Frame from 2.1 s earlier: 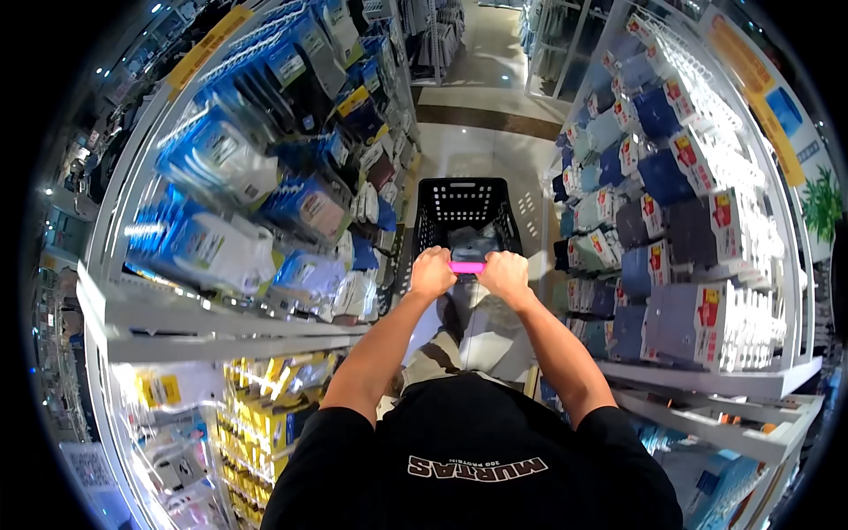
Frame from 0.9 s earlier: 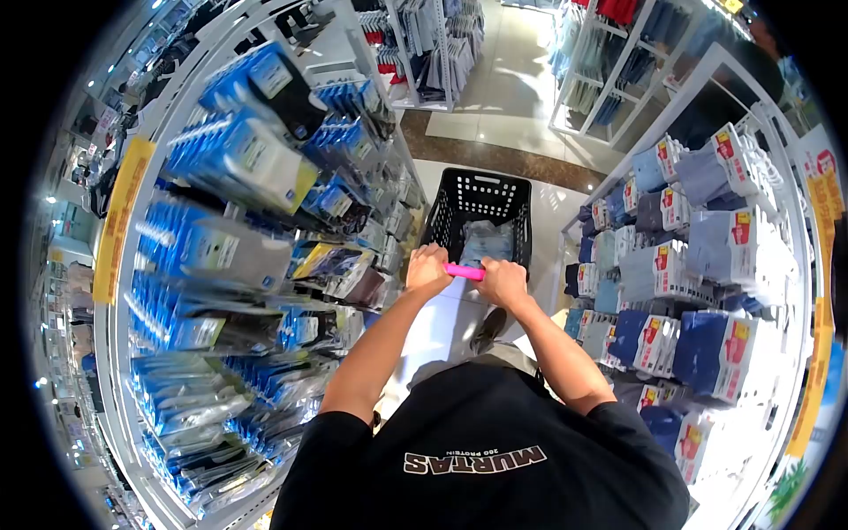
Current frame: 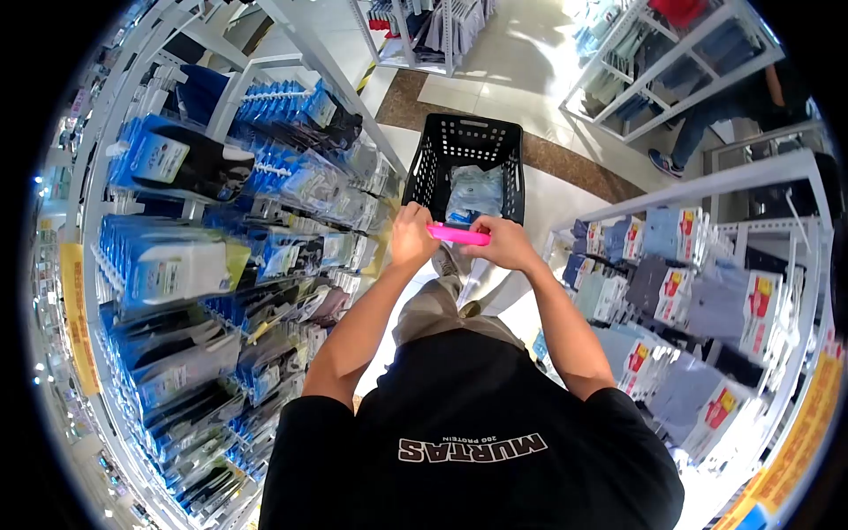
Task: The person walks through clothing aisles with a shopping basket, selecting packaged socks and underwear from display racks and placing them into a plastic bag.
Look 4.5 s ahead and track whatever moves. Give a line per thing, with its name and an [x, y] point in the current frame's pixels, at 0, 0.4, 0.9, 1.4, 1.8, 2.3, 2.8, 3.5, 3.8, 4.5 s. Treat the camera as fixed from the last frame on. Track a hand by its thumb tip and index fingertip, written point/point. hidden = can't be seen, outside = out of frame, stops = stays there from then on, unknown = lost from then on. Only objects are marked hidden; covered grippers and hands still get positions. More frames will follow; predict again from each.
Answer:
black shopping basket with pink handle: [466, 175] [466, 162] [465, 151] [464, 152] [464, 146] [472, 126] stops
translucent plastic bag: [474, 195] [474, 195] [474, 195] [472, 153] [470, 125] [473, 80] [470, 70] [448, 111] [441, 111] [411, 104]
left hand: [436, 222]/[429, 225] [436, 185]/[432, 185] [442, 168]/[436, 166] [440, 167]/[435, 165] [466, 162]/[450, 132] [424, 89]/[424, 87] [427, 54]/[433, 64] [403, 82]/[407, 94] [389, 90]/[395, 102] [370, 91]/[375, 94]
right hand: [470, 243]/[479, 236] [503, 180]/[504, 186] [486, 183]/[489, 165] [483, 166]/[484, 168] [482, 105]/[482, 108] [488, 42]/[489, 45] [479, 68]/[482, 63] [443, 131]/[453, 126] [437, 108]/[444, 101] [441, 100]/[444, 87]

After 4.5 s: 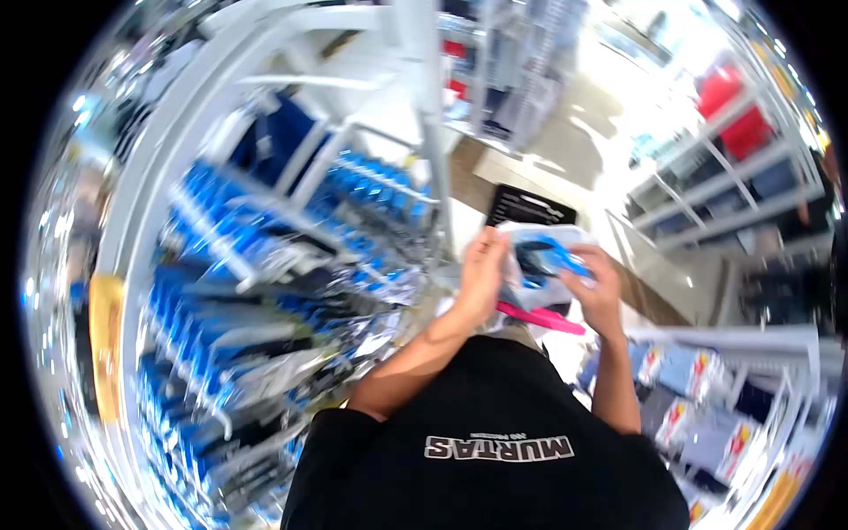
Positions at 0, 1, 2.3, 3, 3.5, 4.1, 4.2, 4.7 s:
translucent plastic bag: [538, 268] [457, 308] [476, 281] [461, 301] [464, 305] [457, 314] [454, 314] [473, 293]
black socks in blue-topped pack: [546, 257] [322, 128] [286, 126] [286, 126] [286, 126] hidden hidden hidden
white socks in blue-topped pack: hidden hidden [469, 296] [429, 141] [347, 151] [284, 117] [286, 127] [286, 127]
left hand: [501, 238]/[505, 242] [428, 283]/[437, 301] [432, 272]/[439, 288] [431, 283]/[435, 300] [438, 287]/[448, 306] [428, 298]/[438, 310] [425, 298]/[436, 311] [438, 277]/[447, 286]
right hand: [566, 275]/[570, 261] [307, 90]/[307, 83] [477, 307]/[478, 296] [460, 86]/[451, 74] [347, 87]/[348, 76] [304, 100]/[309, 78] [327, 118]/[337, 97] [478, 292]/[467, 279]

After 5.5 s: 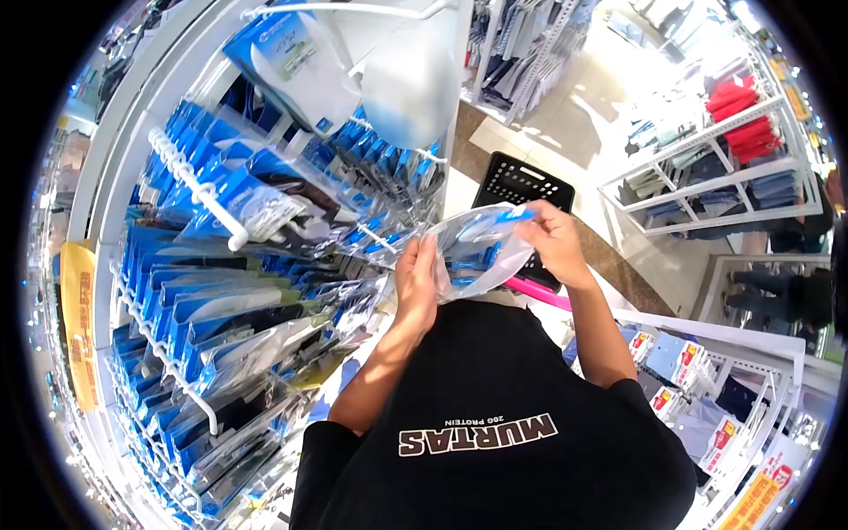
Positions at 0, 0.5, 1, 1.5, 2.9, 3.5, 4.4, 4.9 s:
translucent plastic bag: [477, 252] [479, 268] [473, 276] [468, 274] [459, 272] [460, 286] [482, 274] [467, 267]
gray socks in blue-topped pack: [488, 232] [481, 104] [304, 78] [284, 75] [284, 75] hidden hidden hidden
white socks in blue-topped pack: hidden hidden hidden hidden [489, 175] [327, 65] [315, 73] [315, 73]
left hand: [429, 240]/[439, 244] [443, 251]/[451, 264] [437, 260]/[446, 277] [431, 258]/[440, 270] [415, 254]/[423, 266] [422, 272]/[430, 286] [445, 255]/[457, 254] [424, 253]/[435, 256]
right hand: [518, 230]/[513, 217] [543, 76]/[535, 63] [323, 24]/[316, 17] [438, 207]/[433, 208] [535, 132]/[534, 115] [322, 17]/[318, 15] [461, 276]/[456, 260] [494, 244]/[488, 236]

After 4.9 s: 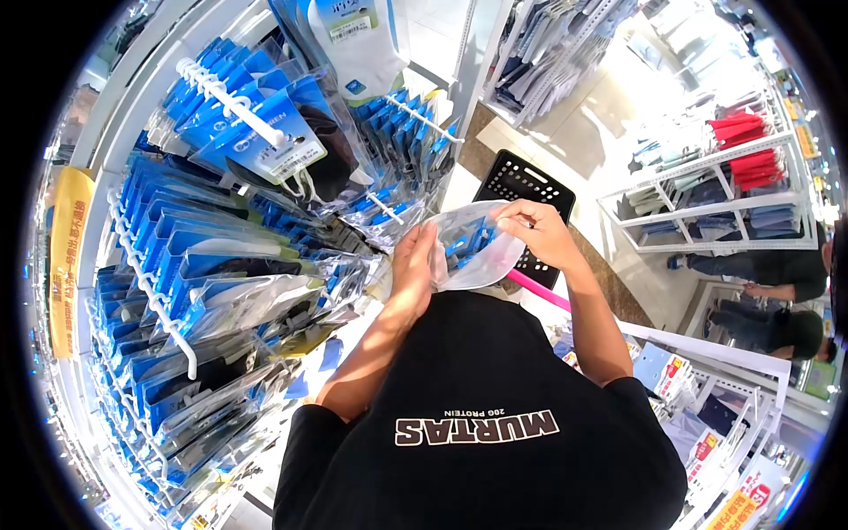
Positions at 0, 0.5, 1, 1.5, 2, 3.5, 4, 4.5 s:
translucent plastic bag: [472, 246] [474, 260] [487, 253] [473, 263] [474, 263] [496, 253] [502, 250] [468, 253]
black socks in blue-topped pack: hidden hidden [489, 212] [425, 64] [389, 39] [364, 34] stops
black socks in blue-topped pack: hidden hidden hidden hidden hidden hidden [489, 246] [530, 133]
left hand: [431, 228]/[441, 232] [446, 233]/[456, 243] [438, 227]/[448, 237] [443, 240]/[452, 250] [440, 241]/[446, 256] [470, 238]/[481, 245] [454, 230]/[463, 237] [432, 233]/[440, 250]
right hand: [501, 227]/[496, 219] [468, 253]/[454, 239] [521, 203]/[522, 185] [478, 9]/outside outside [468, 248]/[461, 241] [507, 249]/[504, 232] [601, 127]/[613, 107]

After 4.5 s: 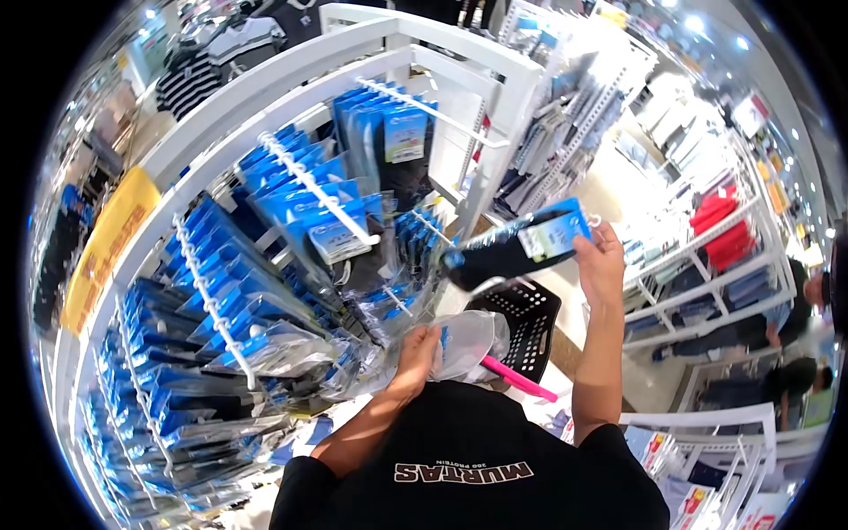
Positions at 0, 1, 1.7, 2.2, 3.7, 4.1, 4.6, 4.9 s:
black socks in blue-topped pack: [519, 246] [406, 162] [406, 162] [406, 162] [406, 162] [406, 162] hidden hidden
black socks in blue-topped pack: hidden hidden hidden [465, 335] [498, 278] [452, 186] [423, 173] [423, 173]
left hand: [435, 326]/[440, 341] [432, 334]/[436, 348] [472, 340]/[472, 356] [435, 321]/[437, 339] [449, 332]/[437, 308] [448, 343]/[450, 340] [443, 339]/[447, 340] [449, 335]/[454, 334]
right hand: [573, 239]/[584, 222] [486, 193]/[490, 184] [448, 367]/[446, 357] [478, 324]/[482, 316] [512, 261]/[512, 241] [468, 160]/[460, 144] [477, 203]/[477, 195] [479, 347]/[475, 339]

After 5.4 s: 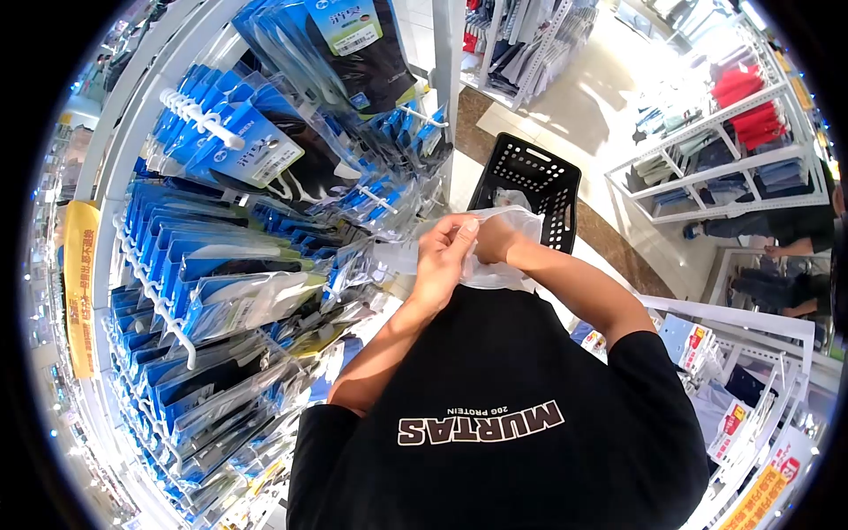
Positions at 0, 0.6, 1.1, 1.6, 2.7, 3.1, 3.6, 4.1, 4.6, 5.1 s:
black shopping basket with pink handle: [527, 192] [527, 192] [527, 192] [527, 192] [527, 192] [527, 192] [591, 183] [596, 184] [599, 187] [614, 206]
translucent plastic bag: [493, 249] [469, 241] [478, 255] [480, 256] [516, 233] [582, 211] [577, 184] [570, 180] [550, 210] [573, 211]
black socks in blue-topped pack: [465, 235] [466, 227] [498, 201] [397, 85] [367, 55] [367, 55] [367, 55] hidden hidden hidden
left hand: [473, 223]/[479, 223] [424, 215]/[431, 212] [439, 225]/[444, 223] [438, 243]/[445, 239] [531, 242]/[537, 233] [543, 203]/[542, 180] [554, 268]/[560, 253] [553, 261]/[559, 248] [552, 260]/[558, 250] [562, 274]/[570, 264]
right hand: [483, 256]/[472, 240] [484, 224]/[483, 204] [526, 181]/[525, 156] outside [568, 248]/[571, 232] [634, 218]/[633, 208] [602, 181]/[601, 175] [583, 181]/[582, 173] [543, 225]/[541, 218] [568, 209]/[565, 202]

